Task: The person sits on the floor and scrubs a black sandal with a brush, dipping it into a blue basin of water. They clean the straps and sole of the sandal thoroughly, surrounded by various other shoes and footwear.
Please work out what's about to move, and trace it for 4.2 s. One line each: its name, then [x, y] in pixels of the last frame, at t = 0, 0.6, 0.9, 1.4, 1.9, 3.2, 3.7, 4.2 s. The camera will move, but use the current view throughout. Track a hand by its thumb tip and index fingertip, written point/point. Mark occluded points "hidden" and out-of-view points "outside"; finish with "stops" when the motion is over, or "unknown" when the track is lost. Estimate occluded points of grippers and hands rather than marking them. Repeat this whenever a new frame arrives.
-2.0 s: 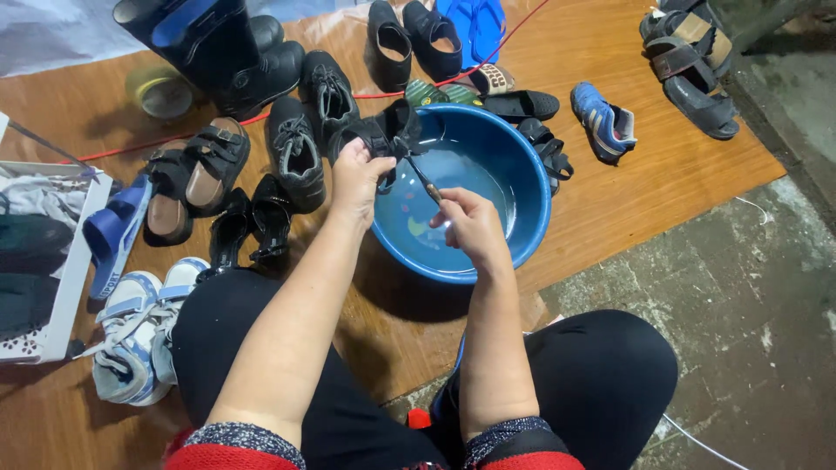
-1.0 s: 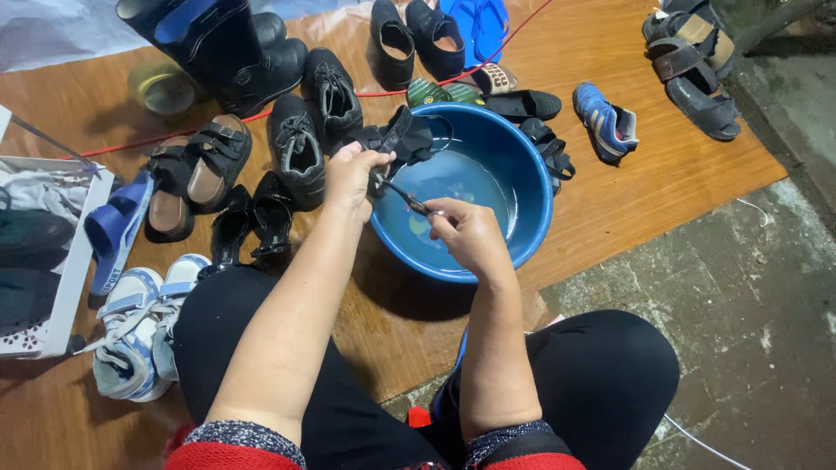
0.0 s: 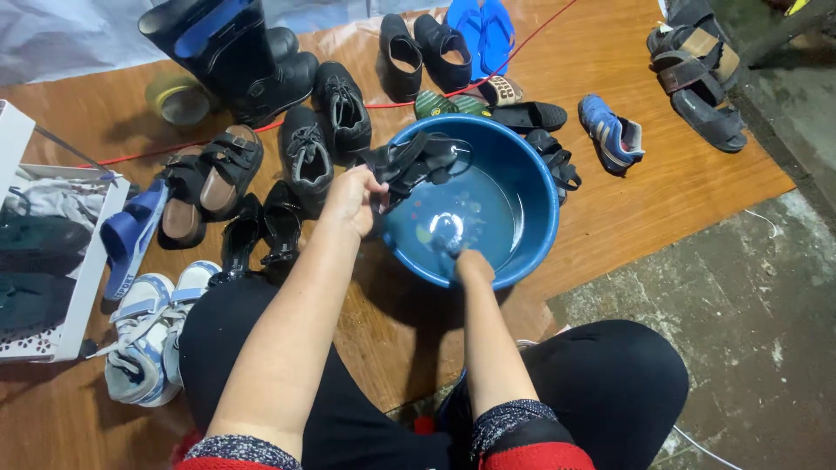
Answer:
black toothbrush: [451, 255] [428, 186] [446, 172] [459, 170] [458, 173] [469, 182] [468, 184] [458, 173]
left hand: [380, 190]/[379, 172] [387, 179]/[379, 179] [394, 179]/[387, 175] [400, 184]/[395, 180] [400, 191]/[389, 179] [404, 201]/[401, 184] stops
right hand: [460, 255]/[463, 259] [448, 207]/[438, 192] [460, 203]/[458, 185] [473, 203]/[469, 187] [472, 203]/[467, 187] [476, 209]/[475, 196] [476, 211]/[474, 197] [471, 205]/[466, 188]

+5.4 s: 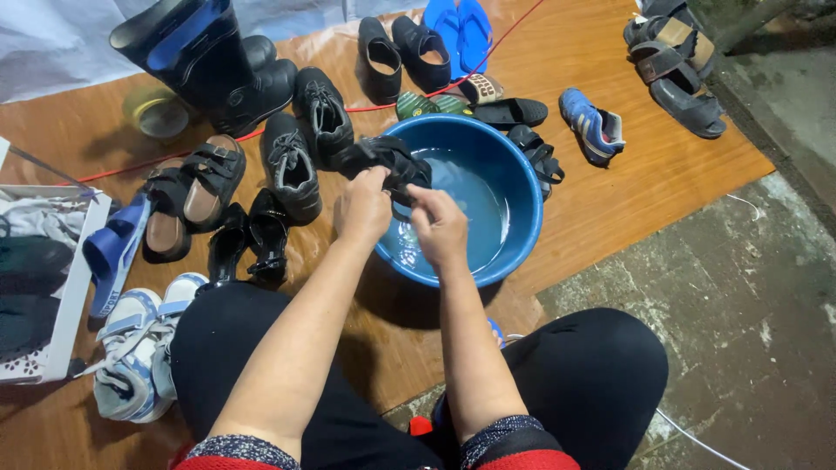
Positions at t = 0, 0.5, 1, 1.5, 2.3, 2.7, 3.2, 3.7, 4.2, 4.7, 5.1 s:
black strappy sandal: [384, 162] [382, 156] [379, 150] [377, 146] [379, 148] [379, 149] [388, 157] [381, 160] [387, 171] stops
black toothbrush: [405, 191] [425, 179] [429, 179] [431, 174] [438, 177] [439, 176] [442, 181] [412, 188] [420, 183] stops
left hand: [384, 192]/[389, 174] [379, 184]/[383, 170] [378, 182]/[374, 167] [377, 180]/[370, 167] [374, 181]/[373, 169] [373, 181]/[372, 171] [383, 187]/[379, 173] [381, 182]/[372, 167] [386, 188]/[378, 170] [386, 179]/[376, 169] [373, 170]/[374, 162]
right hand: [415, 206]/[406, 189] [432, 201]/[428, 186] [438, 202]/[433, 187] [444, 203]/[438, 188] [452, 203]/[446, 189] [457, 205]/[450, 190] [454, 203]/[447, 189] [431, 210]/[424, 196] [440, 208]/[432, 194] stops

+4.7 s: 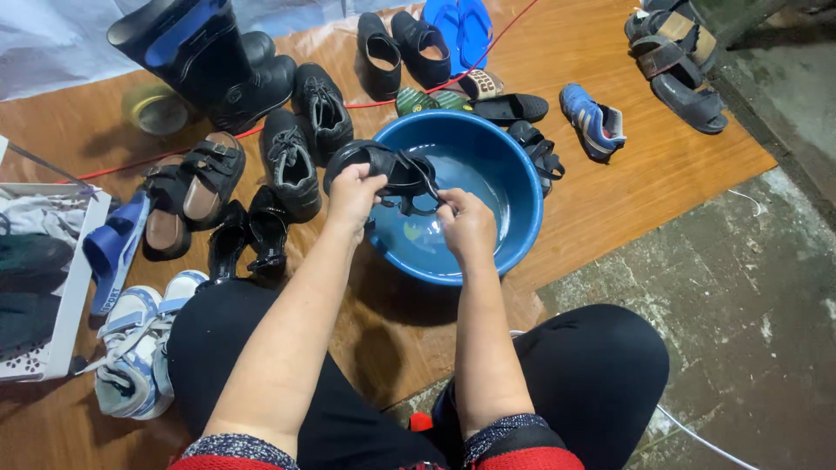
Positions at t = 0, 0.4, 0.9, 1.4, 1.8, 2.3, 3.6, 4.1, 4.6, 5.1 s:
black strappy sandal: [384, 170] [383, 169] [396, 162] [389, 161] [394, 160] [387, 151] [389, 158] [384, 160] [394, 163] [397, 163]
black toothbrush: [426, 181] [423, 183] [427, 176] [422, 186] [421, 184] [457, 200] [417, 183] [423, 183] [427, 182] [410, 187]
left hand: [386, 177]/[376, 166] [373, 167]/[374, 160] [371, 143]/[393, 150] [354, 144]/[379, 154] [351, 141]/[394, 149] [343, 141]/[386, 153] [354, 139]/[386, 161] [355, 142]/[378, 165] [355, 150]/[388, 176] [358, 147]/[388, 175]
right hand: [444, 208]/[439, 194] [441, 204]/[435, 190] [444, 202]/[437, 187] [445, 208]/[438, 194] [442, 206]/[433, 194] [467, 224]/[462, 213] [442, 211]/[429, 190] [445, 209]/[435, 188] [443, 205]/[434, 184] [427, 205]/[417, 184]

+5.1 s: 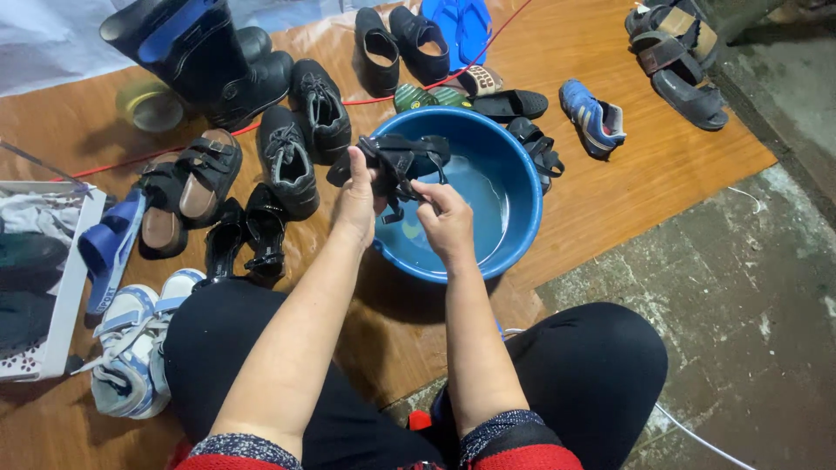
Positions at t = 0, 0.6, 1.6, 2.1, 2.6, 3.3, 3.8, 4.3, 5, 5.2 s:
black strappy sandal: [392, 161] [392, 155] [393, 164] [397, 165] [380, 168] [376, 173] [384, 172] [390, 175] [377, 173] [382, 176]
black toothbrush: [406, 185] [418, 171] [464, 166] [449, 173] [452, 223] [414, 177] [417, 188] [459, 200] [489, 133] [495, 108]
left hand: [352, 145]/[384, 173] [356, 149]/[385, 177] [338, 137]/[376, 165] [331, 143]/[381, 167] [342, 139]/[385, 165] [389, 191]/[385, 168] [399, 189]/[398, 169] [405, 188]/[403, 171] [398, 180]/[392, 166] [399, 177]/[394, 167]
right hand: [423, 203]/[413, 182] [435, 199]/[426, 179] [476, 204]/[471, 184] [465, 202]/[457, 180] [463, 235]/[456, 227] [436, 200]/[427, 179] [427, 204]/[421, 186] [466, 223]/[466, 210] [479, 176]/[490, 157] [484, 164]/[495, 140]

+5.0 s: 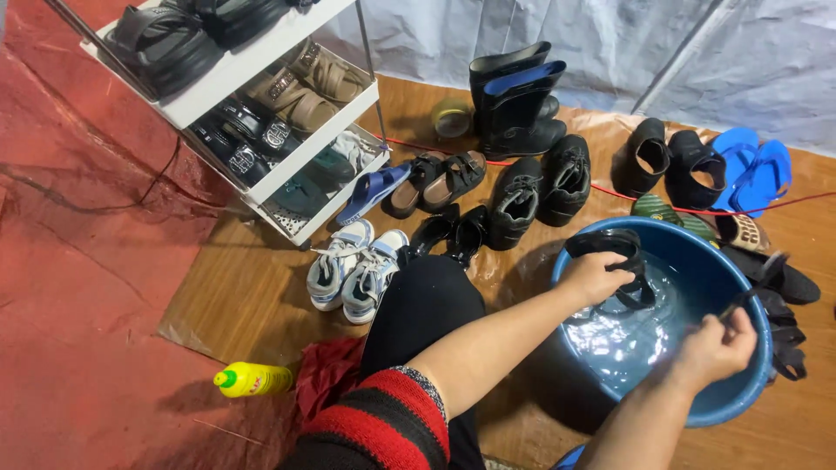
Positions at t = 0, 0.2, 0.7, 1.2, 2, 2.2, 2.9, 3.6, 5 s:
black strappy sandal: [611, 257] [614, 263] [631, 264] [653, 240] [645, 284] [648, 285] [641, 284] [649, 283] [660, 286]
black toothbrush: [750, 290] [795, 272] [791, 290] [764, 283] [669, 318] [672, 322] [679, 319] [643, 312] [673, 307]
left hand: [632, 274]/[626, 260] [635, 273]/[628, 262] [638, 278]/[629, 256] [659, 253]/[650, 242] [638, 262]/[641, 276] [633, 263]/[635, 282] [619, 259]/[620, 277] [628, 258]/[642, 279] [634, 255]/[670, 274]
right hand: [709, 321]/[734, 311] [744, 315]/[772, 300] [783, 354]/[796, 326] [748, 336]/[769, 319] [677, 357]/[679, 333] [679, 362]/[682, 342] [688, 360]/[686, 342] [662, 365]/[660, 344] [672, 347]/[678, 329]

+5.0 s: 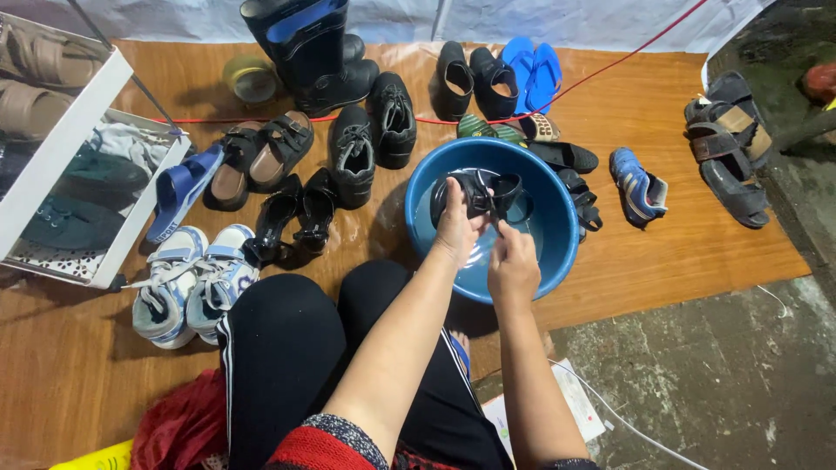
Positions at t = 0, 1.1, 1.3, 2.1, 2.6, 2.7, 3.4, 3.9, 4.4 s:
black strappy sandal: [478, 195] [477, 194] [468, 187] [463, 180] [470, 185] [477, 191] [476, 193] [470, 209] [489, 190]
black toothbrush: [492, 209] [495, 200] [506, 215] [487, 221] [493, 218] [514, 217] [517, 170] [500, 159] [501, 215]
left hand: [449, 175]/[484, 181] [461, 176]/[477, 193] [430, 176]/[472, 192] [429, 173]/[461, 188] [436, 174]/[466, 191] [436, 175]/[470, 193] [463, 177]/[479, 198] [454, 191]/[464, 214] [454, 183]/[469, 196]
right hand: [501, 242]/[500, 226] [504, 230]/[503, 216] [513, 239]/[513, 228] [498, 251]/[494, 235] [504, 248]/[501, 232] [518, 237]/[519, 222] [490, 203]/[493, 205] [497, 190]/[493, 187] [507, 242]/[506, 219]

